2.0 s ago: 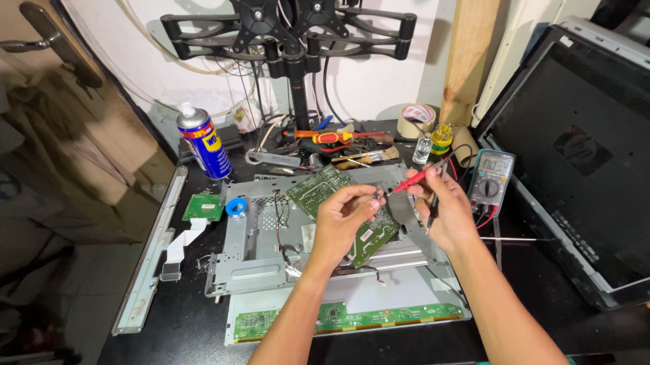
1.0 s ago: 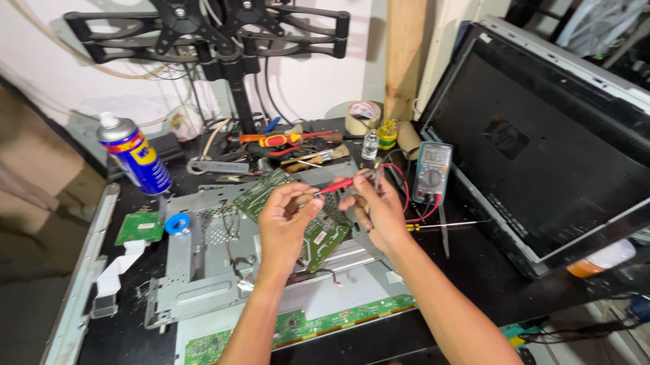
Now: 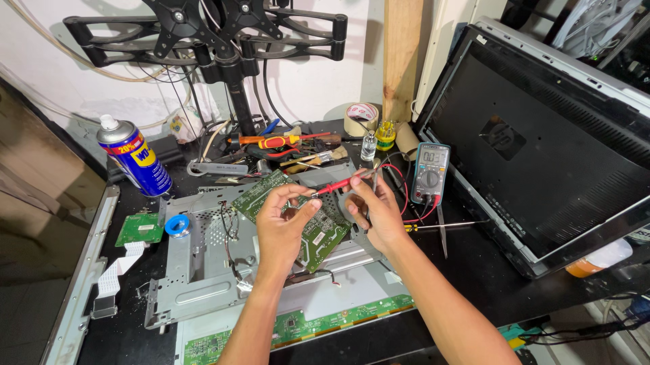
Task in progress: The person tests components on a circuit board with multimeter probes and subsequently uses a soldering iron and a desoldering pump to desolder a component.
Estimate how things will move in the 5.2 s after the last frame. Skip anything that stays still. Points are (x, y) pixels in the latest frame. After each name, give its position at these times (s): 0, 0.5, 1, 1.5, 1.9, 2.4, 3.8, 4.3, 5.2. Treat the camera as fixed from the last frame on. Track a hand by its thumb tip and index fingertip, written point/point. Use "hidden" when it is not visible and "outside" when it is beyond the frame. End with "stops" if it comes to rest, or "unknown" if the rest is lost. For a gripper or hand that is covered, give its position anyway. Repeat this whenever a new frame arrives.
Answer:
red multimeter probe: (335, 186) (337, 185) (338, 183) (339, 183) (338, 184) (339, 183) (354, 190) (352, 186) (347, 187)
left hand: (319, 204)/(306, 191) (319, 203)/(307, 190) (319, 202)/(306, 190) (319, 203)/(307, 192) (321, 204)/(308, 192) (323, 204)/(312, 195) (342, 223)/(344, 215) (334, 214)/(335, 206) (310, 202)/(311, 195)
right hand: (356, 179)/(356, 181) (358, 179)/(356, 181) (360, 177)/(355, 177) (361, 178)/(355, 177) (361, 178)/(355, 176) (361, 177)/(356, 175) (365, 174)/(347, 170) (381, 170)/(359, 170) (354, 189)/(353, 183)

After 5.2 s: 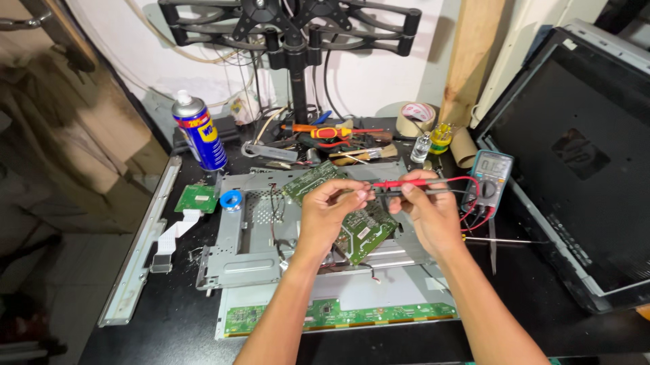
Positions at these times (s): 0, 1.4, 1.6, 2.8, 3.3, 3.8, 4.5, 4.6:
right hand: (408, 186)/(407, 180) (415, 180)/(406, 163) (414, 180)/(405, 163) (410, 184)/(403, 172) (409, 184)/(401, 175) stops

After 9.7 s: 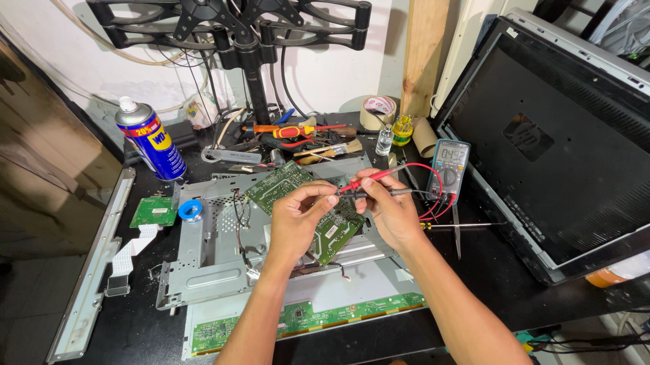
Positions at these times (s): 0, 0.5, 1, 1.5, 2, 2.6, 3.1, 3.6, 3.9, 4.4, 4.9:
red multimeter probe: (365, 180) (378, 172) (404, 177) (380, 196) hidden hidden hidden hidden hidden hidden hidden
black multimeter probe: (377, 193) (389, 188) (420, 179) hidden hidden hidden hidden hidden hidden hidden hidden
small black capacitor: (334, 195) (331, 191) (324, 183) (330, 181) (345, 191) (345, 191) (347, 193) (347, 192) (346, 194) (340, 195) (354, 186)
teal digital multimeter: (447, 170) (447, 170) (447, 170) (431, 163) (436, 172) stops
left hand: (335, 200)/(334, 192) (332, 199)/(331, 188) (325, 192)/(321, 175) (328, 192)/(326, 177) (337, 199)/(338, 193) (337, 195)/(341, 184) (339, 197)/(344, 185) (340, 199)/(341, 189) (342, 202)/(339, 193) (335, 196)/(331, 194) (291, 187)/(275, 173)
right hand: (368, 182)/(361, 175) (382, 172)/(374, 163) (397, 182)/(404, 185) (405, 165)/(440, 143) (353, 198)/(353, 186) (352, 199)/(352, 188) (350, 200)/(354, 190) (350, 200)/(353, 188) (346, 200)/(348, 188) (342, 203)/(344, 191) (354, 191)/(354, 180)

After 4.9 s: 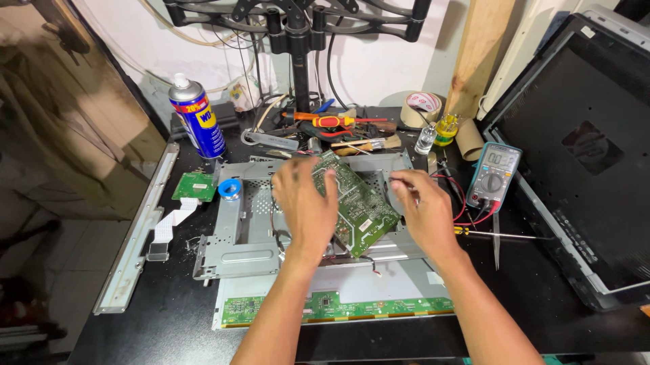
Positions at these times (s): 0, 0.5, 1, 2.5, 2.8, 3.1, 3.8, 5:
small black capacitor: (394, 179) (381, 186) (368, 175) (342, 168) (338, 171) (338, 172) (333, 179) (330, 181)
green and brown circuit board: (345, 203) (342, 195) (334, 180) (303, 208) (305, 208) (305, 209) (305, 210) (305, 218)
left hand: (330, 174)/(316, 158) (337, 177)/(305, 163) (310, 149)/(319, 146) (289, 164)/(330, 169) (293, 167)/(333, 175) (295, 172)/(324, 181) (301, 176)/(329, 177) (300, 174)/(337, 183)
right hand: (393, 185)/(394, 173) (386, 192)/(385, 183) (377, 176)/(368, 173) (347, 179)/(349, 164) (344, 178)/(347, 166) (347, 177)/(349, 167) (338, 185)/(341, 174) (338, 190)/(337, 177)

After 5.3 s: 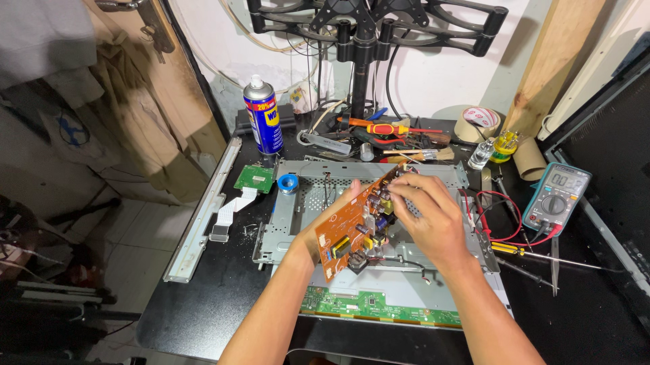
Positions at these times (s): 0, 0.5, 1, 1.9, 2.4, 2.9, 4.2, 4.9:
left hand: (356, 180)/(389, 194) (355, 182)/(387, 193) (357, 188)/(386, 190) (359, 186)/(385, 192) (362, 190)/(389, 192) (362, 190)/(386, 193) (367, 208)/(385, 185) (361, 213)/(383, 185)

